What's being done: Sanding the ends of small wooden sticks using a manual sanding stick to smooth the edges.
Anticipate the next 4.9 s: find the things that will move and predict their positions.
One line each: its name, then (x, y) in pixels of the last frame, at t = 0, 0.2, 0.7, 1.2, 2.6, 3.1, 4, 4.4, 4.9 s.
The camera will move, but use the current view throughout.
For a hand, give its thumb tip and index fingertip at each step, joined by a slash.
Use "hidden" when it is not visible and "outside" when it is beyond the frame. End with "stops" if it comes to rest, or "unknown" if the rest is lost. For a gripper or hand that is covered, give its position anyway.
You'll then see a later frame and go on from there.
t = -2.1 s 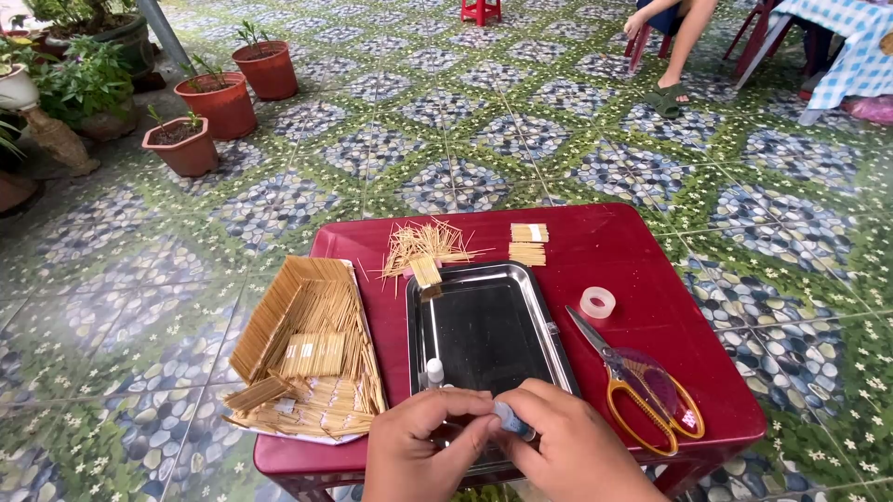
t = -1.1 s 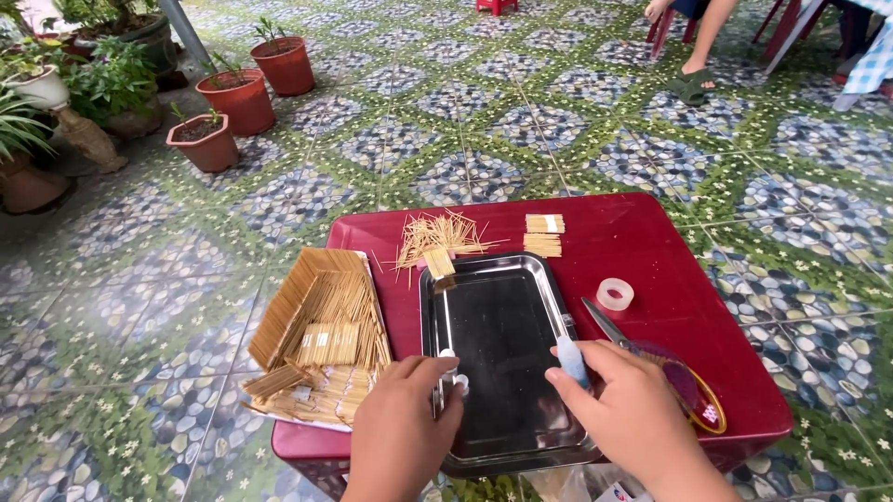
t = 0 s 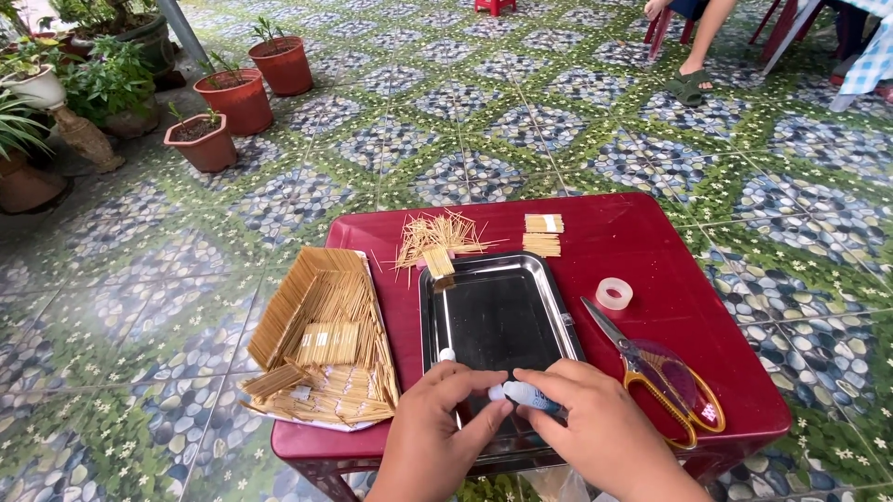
white glue cap: (446, 357) (446, 357) (446, 357) (446, 357) (446, 357) (446, 357) (473, 374) (486, 383) (502, 395)
left hand: (507, 405)/(506, 379) (506, 398)/(511, 378) (508, 403)/(502, 390) (514, 411)/(511, 372) (505, 407)/(503, 389) (502, 407)/(503, 397) (462, 381)/(463, 341) (501, 386)/(497, 368) (510, 403)/(512, 375)

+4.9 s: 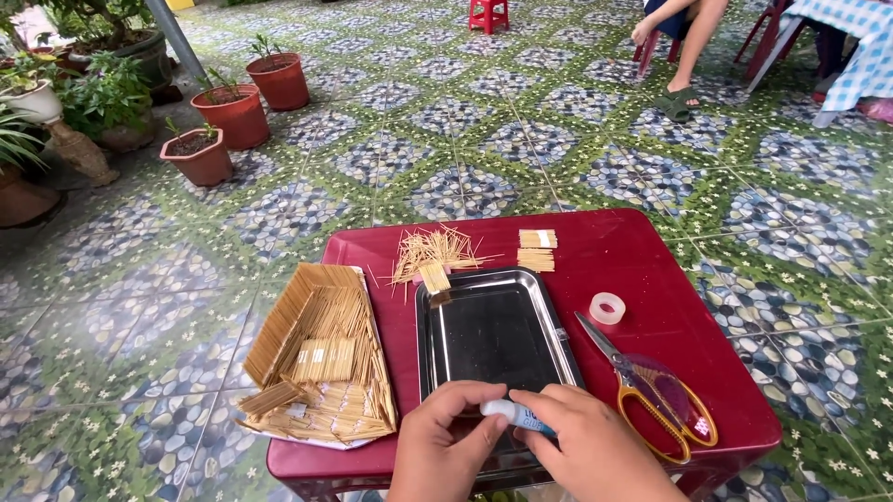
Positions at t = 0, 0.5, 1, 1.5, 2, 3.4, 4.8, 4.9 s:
blue and white glue bottle: (527, 418) (522, 420) (522, 420) (517, 424) (688, 314) (640, 319) (631, 295) (625, 293)
white glue cap: (497, 410) (491, 408) (489, 408) (489, 413) (687, 290) (618, 301) (610, 272) (601, 269)
small panel of joined wooden sticks: (435, 279) (435, 279) (435, 279) (435, 279) (435, 279) hidden (493, 391) (494, 391)
left hand: (505, 418)/(506, 390) (519, 429)/(490, 359) (495, 416)/(498, 378) (504, 420)/(498, 393) (476, 392)/(479, 436) (433, 290)/(441, 292) (485, 399)/(483, 408) (486, 399)/(485, 406)
right hand: (526, 433)/(507, 392) (509, 429)/(495, 394) (516, 433)/(497, 394) (507, 443)/(487, 411) (669, 324)/(682, 312) (645, 330)/(645, 323) (620, 335)/(621, 333) (650, 309)/(652, 302)

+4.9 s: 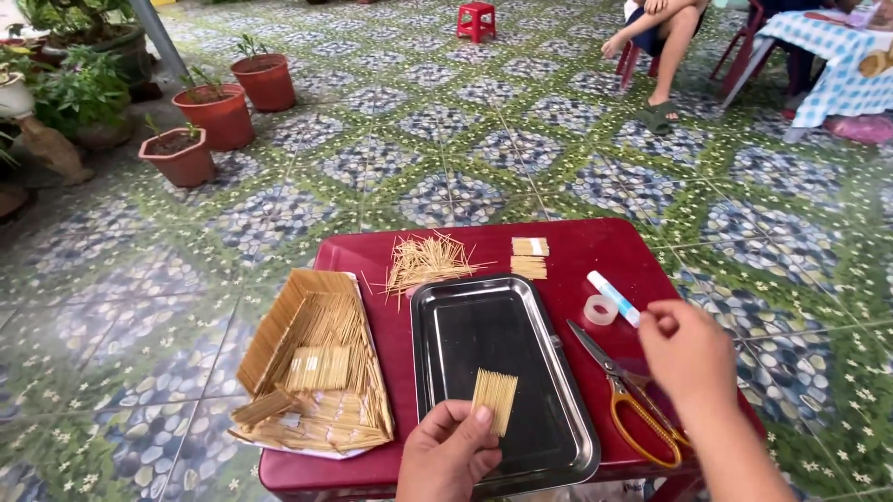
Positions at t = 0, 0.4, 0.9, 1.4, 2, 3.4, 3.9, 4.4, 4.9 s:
blue and white glue bottle: (619, 304) (616, 302) (649, 301) (651, 309) stops
white glue cap: (597, 280) (595, 283) (662, 277) (665, 288) stops
small panel of joined wooden sticks: (494, 402) (483, 395) (479, 394) (481, 395) (489, 398) (519, 423) (532, 429) (537, 433) (536, 440)
left hand: (486, 409)/(484, 416) (477, 403)/(473, 411) (472, 401)/(473, 409) (474, 402)/(473, 410) (481, 406)/(478, 413) (522, 437)/(516, 449) (537, 451)/(529, 463) (538, 460)/(527, 470) (541, 458)/(532, 470)
right hand: (645, 320)/(646, 313) (618, 300)/(632, 318) (642, 314)/(664, 325) (641, 331)/(661, 324) (583, 384)/(571, 369) (512, 434)/(505, 424) (509, 437)/(508, 441) (511, 438)/(511, 446) (514, 449)/(513, 444)

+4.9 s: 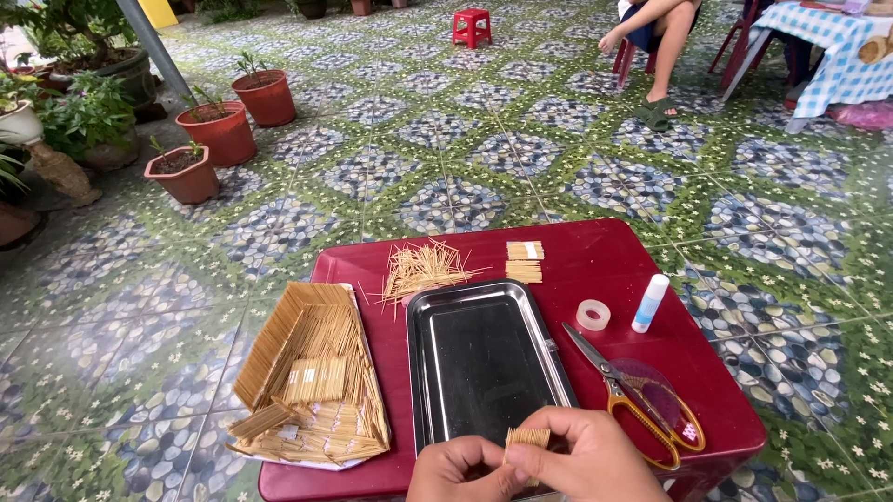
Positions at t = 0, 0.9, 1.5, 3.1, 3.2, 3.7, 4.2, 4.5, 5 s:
small panel of joined wooden sticks: (527, 445) (486, 418) (486, 413) (422, 398) (433, 398) (458, 411) (473, 416) (458, 409) (465, 416)
rectangular metal tray: (488, 376) (488, 376) (488, 376) (599, 393) (595, 395) (558, 407) (625, 337) (669, 175) (588, 240)
left hand: (533, 463)/(525, 475) (496, 434)/(489, 436) (493, 424)/(486, 431) (431, 413)/(433, 424) (441, 412)/(441, 425) (464, 414)/(476, 406) (480, 425)/(482, 423) (465, 418)/(463, 416) (472, 429)/(476, 421)
right hand: (507, 455)/(506, 450) (603, 398)/(595, 397) (557, 374)/(552, 369) (662, 485)/(686, 475) unknown

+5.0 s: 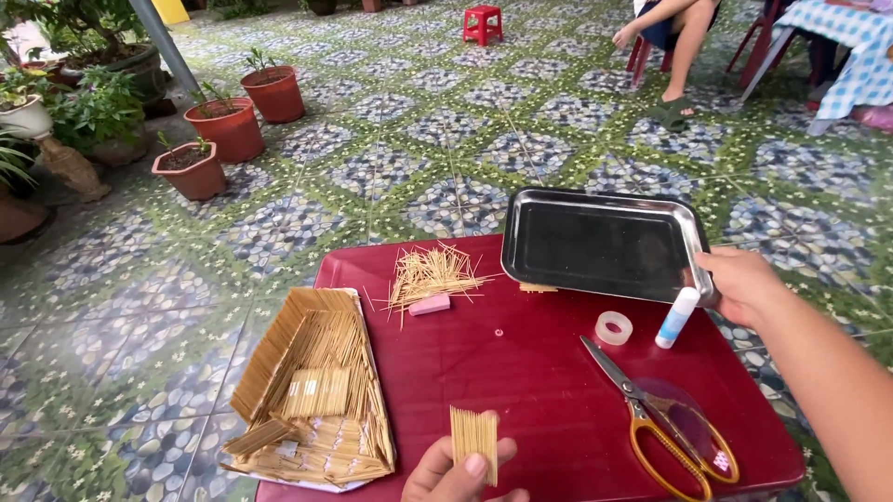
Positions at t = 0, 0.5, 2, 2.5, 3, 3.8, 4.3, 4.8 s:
small panel of joined wooden sticks: (474, 442) hidden (491, 440) (508, 448) (501, 433) (491, 428) (498, 429) (500, 437)
rectangular metal tray: (606, 247) (602, 273) stops
pink sanding stick: (430, 304) (430, 304) (533, 434) (553, 425) (516, 456) (504, 458) (500, 452) (542, 416)
right hand: (695, 259)/(692, 258) (691, 272)/(690, 272) (531, 457)/(534, 433) (552, 458)/(557, 423) (520, 484)/(519, 448) (505, 490)/(503, 449) (516, 487)/(493, 433) (549, 459)/(529, 412)

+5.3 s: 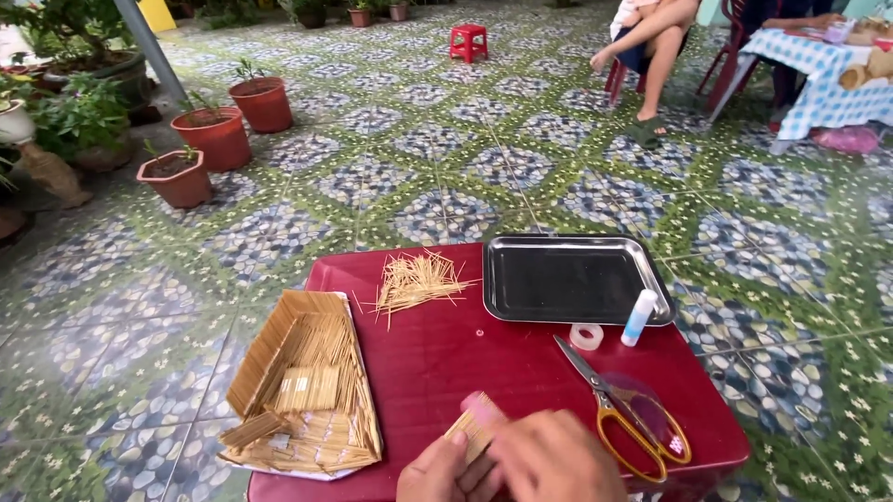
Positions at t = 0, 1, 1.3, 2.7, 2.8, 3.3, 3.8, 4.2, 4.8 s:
small panel of joined wooden sticks: (472, 431) (476, 425) (476, 425) (470, 431) (473, 424) (477, 429) (471, 434) (480, 427) (457, 444)
pink sanding stick: (484, 411) (473, 423) (474, 425) (482, 417) (472, 424) (505, 405) (482, 417) (470, 428) (517, 399)
left hand: (464, 433)/(482, 418) (464, 433)/(484, 424) (460, 434)/(474, 420) (460, 433)/(476, 420) (460, 431)/(477, 419) (462, 435)/(477, 423) (462, 434)/(476, 421) (463, 433)/(476, 420) (448, 432)/(455, 435)
right hand: (500, 453)/(476, 404) (490, 451)/(471, 405) (492, 460)/(477, 422) (494, 448)/(478, 406) (488, 458)/(470, 414) (503, 442)/(490, 400) (498, 445)/(478, 404) (494, 455)/(466, 412) (520, 427)/(522, 401)

